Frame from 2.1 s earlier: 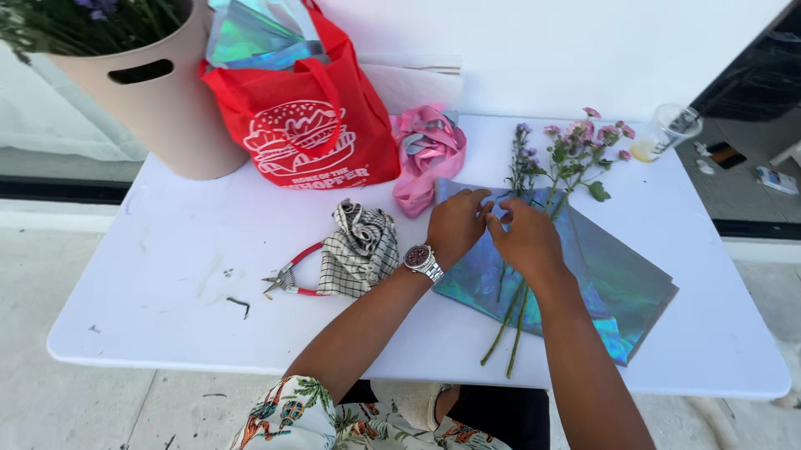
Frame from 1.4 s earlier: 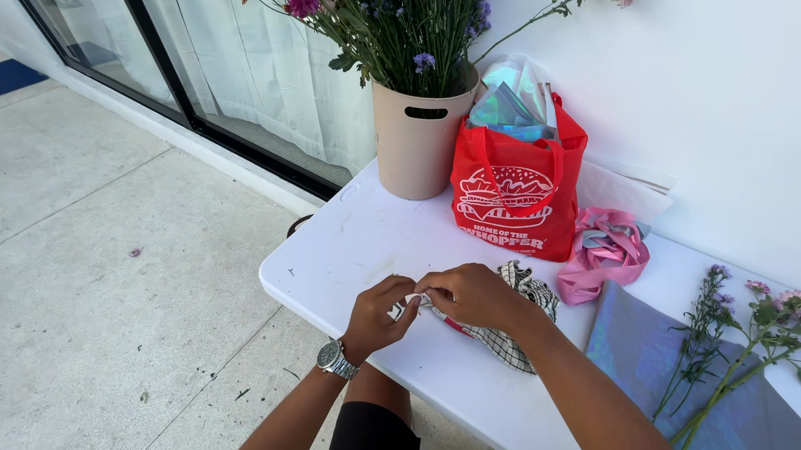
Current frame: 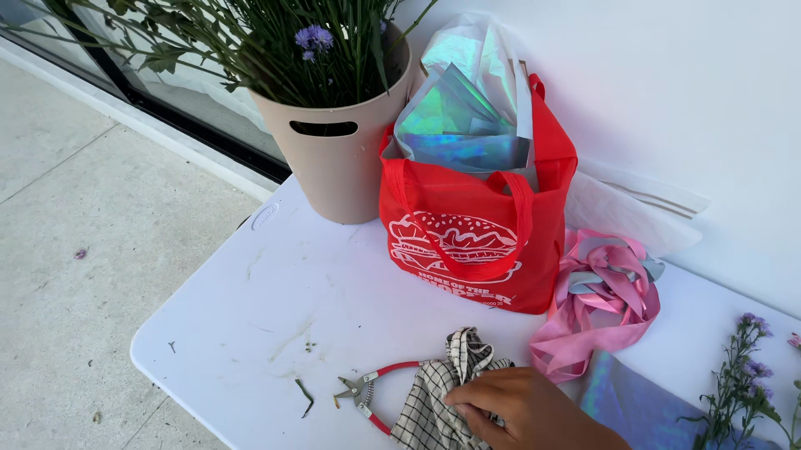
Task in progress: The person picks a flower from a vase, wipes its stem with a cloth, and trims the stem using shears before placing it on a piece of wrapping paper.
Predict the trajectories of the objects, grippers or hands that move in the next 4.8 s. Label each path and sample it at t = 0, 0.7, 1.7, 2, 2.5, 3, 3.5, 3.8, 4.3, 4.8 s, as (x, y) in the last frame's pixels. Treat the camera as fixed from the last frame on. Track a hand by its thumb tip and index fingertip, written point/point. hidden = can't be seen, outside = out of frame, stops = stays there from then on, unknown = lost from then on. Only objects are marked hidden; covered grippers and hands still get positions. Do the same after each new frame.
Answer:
purple aster stem: (320, 69) (320, 69) (349, 80) (344, 80) (331, 92) (330, 81) (293, 70) (286, 82) (289, 100) (302, 111)
right hand: (459, 405)/(446, 395) (398, 384)/(391, 354) (342, 92)/(356, 95) (343, 87)/(354, 95) (319, 100)/(339, 103) (321, 77)/(332, 80) (348, 70)/(332, 76) (332, 134)/(311, 95) (335, 139)/(308, 93) (332, 135)/(319, 77)

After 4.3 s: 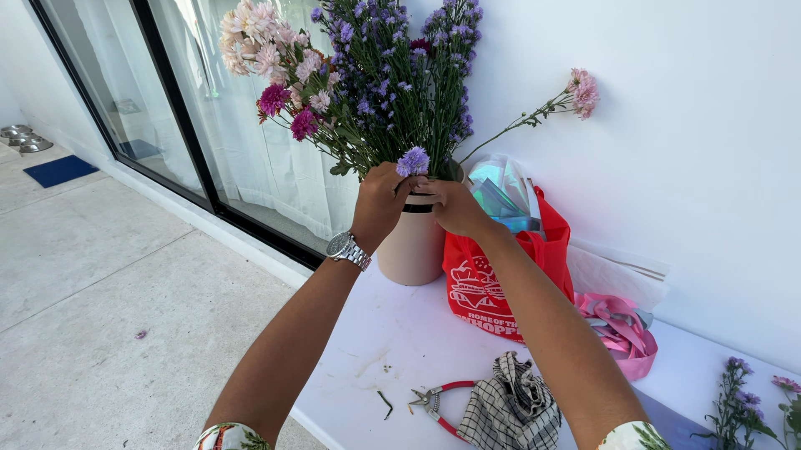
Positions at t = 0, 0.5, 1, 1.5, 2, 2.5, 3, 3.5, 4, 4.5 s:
purple aster stem: (414, 179) (417, 186) (390, 171) (375, 223) (388, 263) (393, 256) (375, 246) (350, 232) (397, 248) (385, 250)
black and white checkered cloth: (511, 406) (511, 406) (511, 406) (511, 406) (520, 428) (485, 300) (413, 326) (435, 302) (423, 316) (429, 319)
left hand: (419, 176)/(416, 174) (421, 178)/(417, 181) (406, 168)/(408, 161) (404, 250)/(400, 236) (409, 297)/(412, 284) (428, 293)/(425, 275) (406, 283)/(404, 262) (378, 259)/(380, 236) (414, 287)/(429, 262) (403, 266)/(409, 264)
right hand: (432, 201)/(418, 179) (427, 201)/(420, 173) (423, 188)/(416, 182) (411, 287)/(402, 286) (520, 423)/(514, 380) (477, 296)/(472, 293) (416, 284)/(407, 280) (469, 262)/(423, 268) (420, 298)/(413, 278) (446, 290)/(426, 283)

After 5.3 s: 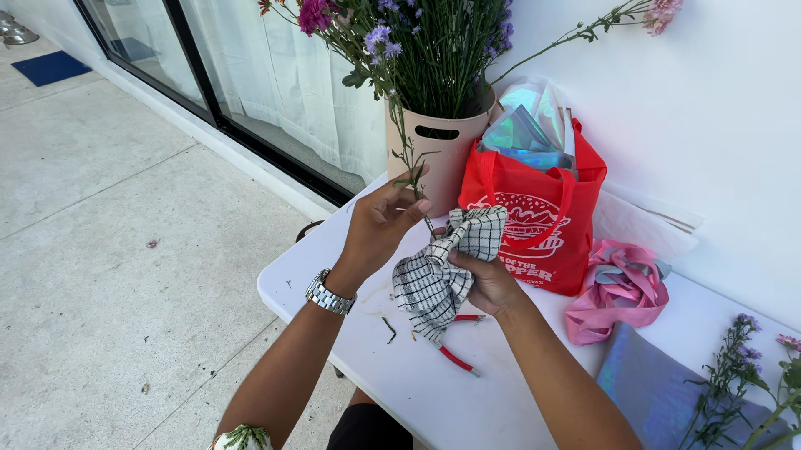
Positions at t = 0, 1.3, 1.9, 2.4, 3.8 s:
purple aster stem: (408, 160) (316, 254) (285, 285) (269, 296) (269, 298)
black and white checkered cloth: (444, 269) (535, 320) stops
red-handled shears: (451, 340) (451, 340) (437, 329) (438, 302) (404, 280)
left hand: (425, 203)/(422, 168) (403, 297)/(405, 291) (367, 262)/(373, 256) (342, 264)/(346, 261) (346, 271)/(352, 268)
right hand: (447, 254)/(444, 226) (420, 252)/(416, 261) (443, 376)/(448, 307) (444, 317)/(435, 304) (409, 292)/(404, 283)

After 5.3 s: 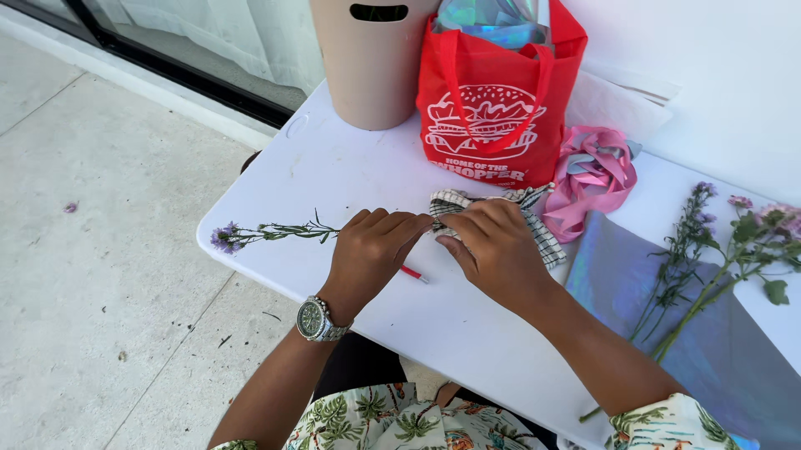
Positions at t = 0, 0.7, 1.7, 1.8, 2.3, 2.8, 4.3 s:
purple aster stem: (329, 231) (651, 256) (673, 277) (674, 273) (674, 273) (685, 274) (707, 304)
left hand: (419, 228)/(432, 218) (638, 274)/(634, 259) (662, 286)/(653, 278) (659, 287)/(647, 276) (667, 284)/(658, 268) (677, 283)/(670, 267) (366, 270)/(372, 260)
right hand: (443, 237)/(441, 219) (650, 358)/(645, 349) (674, 297)/(672, 327) (681, 302)/(677, 322) (695, 297)/(689, 306) (685, 300)/(677, 299) (453, 293)/(454, 293)

